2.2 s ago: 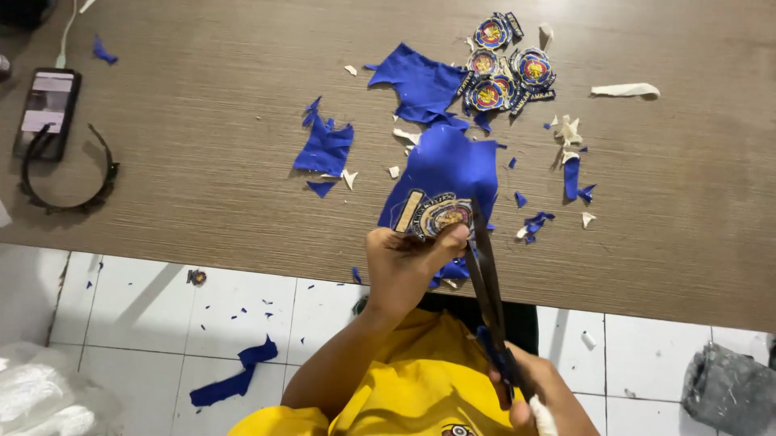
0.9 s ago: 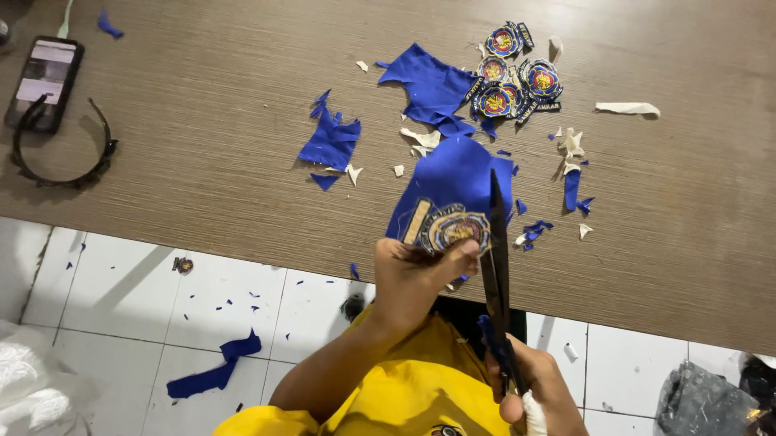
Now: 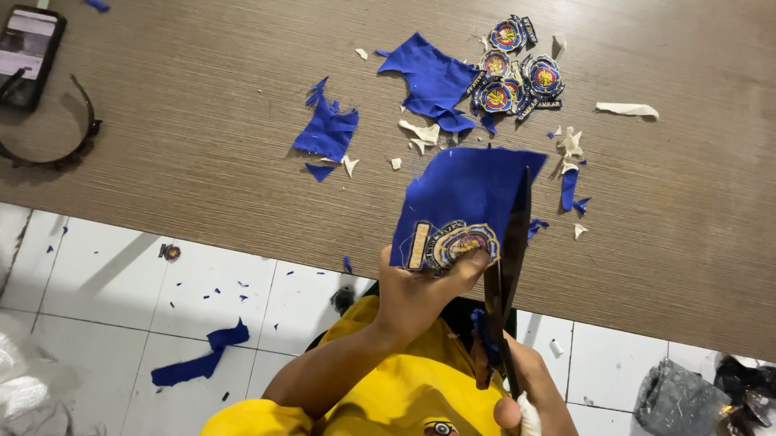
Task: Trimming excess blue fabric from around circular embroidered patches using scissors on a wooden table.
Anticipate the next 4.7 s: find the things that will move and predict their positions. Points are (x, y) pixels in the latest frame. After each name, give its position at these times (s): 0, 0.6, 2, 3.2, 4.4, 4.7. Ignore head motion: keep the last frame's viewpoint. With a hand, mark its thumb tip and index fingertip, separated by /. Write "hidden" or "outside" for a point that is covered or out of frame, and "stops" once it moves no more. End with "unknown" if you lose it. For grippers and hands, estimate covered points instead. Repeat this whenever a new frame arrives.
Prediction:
large black scissors: (501, 297) (504, 296) (502, 300) (501, 305) (502, 309) (504, 312)
blue fabric piece with embroidered patch: (461, 212) (467, 209) (470, 220) (471, 222) (478, 217) (474, 222)
left hand: (436, 243)/(468, 232) (487, 252)/(481, 238) (492, 258)/(485, 244) (486, 262)/(481, 244) (482, 257)/(475, 249) (478, 258)/(475, 243)
right hand: (508, 400)/(487, 330) (513, 395)/(487, 378) (508, 391)/(474, 366) (502, 400)/(488, 333) (509, 403)/(495, 384) (518, 412)/(502, 388)

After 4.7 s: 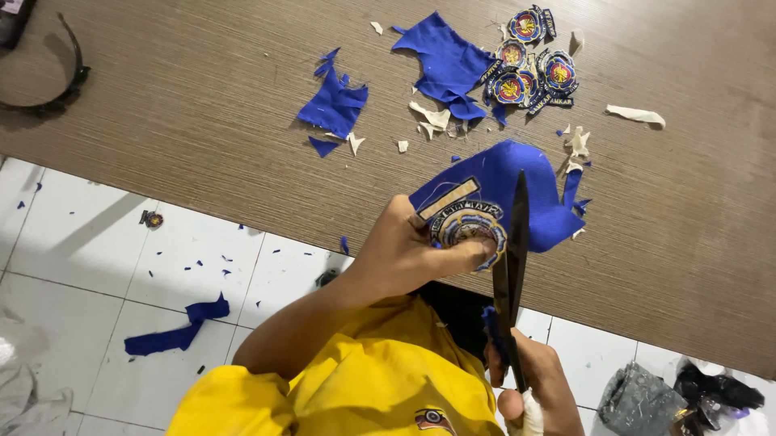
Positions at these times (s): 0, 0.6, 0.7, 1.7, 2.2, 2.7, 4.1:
large black scissors: (507, 303) (507, 300) (507, 299) (496, 294) (498, 290) (498, 302) (501, 287)
blue fabric piece with embroidered patch: (489, 208) (499, 210) (500, 211) (501, 212) (496, 206) (495, 181) (499, 206)
left hand: (490, 245)/(487, 229) (499, 247)/(496, 236) (498, 247)/(495, 237) (505, 246)/(504, 226) (498, 243)/(498, 232) (477, 213)/(470, 199) (489, 242)/(488, 227)
right hand: (518, 401)/(496, 377) (518, 387)/(492, 325) (519, 386)/(493, 323) (490, 375)/(478, 317) (488, 373)/(473, 351) (511, 391)/(485, 332) (509, 378)/(484, 316)

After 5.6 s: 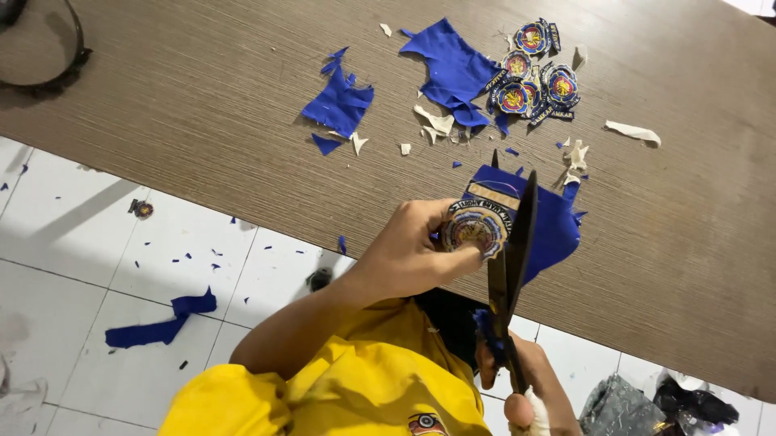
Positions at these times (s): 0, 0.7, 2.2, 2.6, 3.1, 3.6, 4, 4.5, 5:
large black scissors: (503, 297) (503, 297) (503, 302) (504, 301) (503, 297) (500, 306) (494, 310) stops
left hand: (473, 252)/(475, 245) (484, 241)/(465, 244) (495, 248)/(495, 241) (495, 246)/(495, 244) (493, 218)/(492, 190) (496, 255)/(491, 235) (504, 252)/(446, 264) (496, 253)/(451, 264) (495, 256)/(475, 247)
right hand: (521, 394)/(484, 365) (515, 395)/(491, 372) (502, 384)/(481, 343) (501, 381)/(477, 368) (505, 390)/(485, 370) (506, 392)/(478, 336) (504, 382)/(469, 350) (497, 378)/(469, 353) (492, 373)/(475, 358)

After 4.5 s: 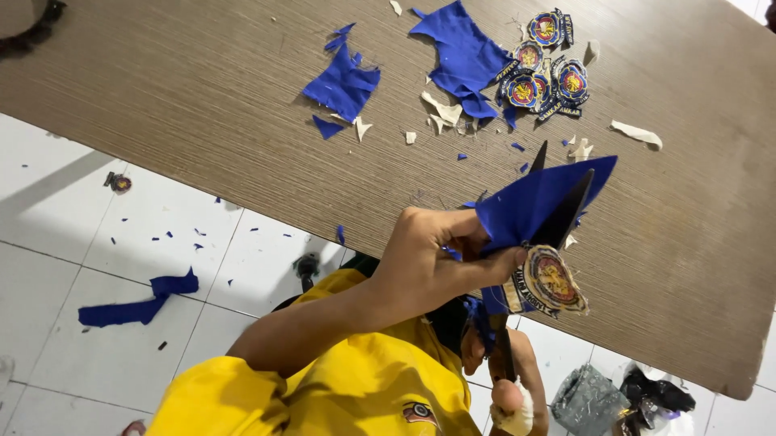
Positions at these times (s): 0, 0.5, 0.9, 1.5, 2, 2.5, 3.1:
large black scissors: (501, 315) (501, 313) (515, 293) (486, 308) (491, 292) (483, 295) (482, 288)
blue fabric piece with embroidered patch: (533, 236) (531, 234) (537, 198) (485, 199) (488, 211) (482, 212) (475, 210)
left hand: (519, 258)/(471, 266) (519, 261)/(495, 248) (499, 218)/(497, 201) (493, 209)/(484, 189) (486, 213)/(463, 172) (485, 214)/(445, 180) (484, 215)/(434, 187)
right hand: (511, 385)/(477, 355) (504, 378)/(480, 358) (515, 385)/(481, 360) (518, 405)/(467, 387) (506, 393)/(469, 327) (484, 373)/(456, 309) (493, 382)/(456, 335)

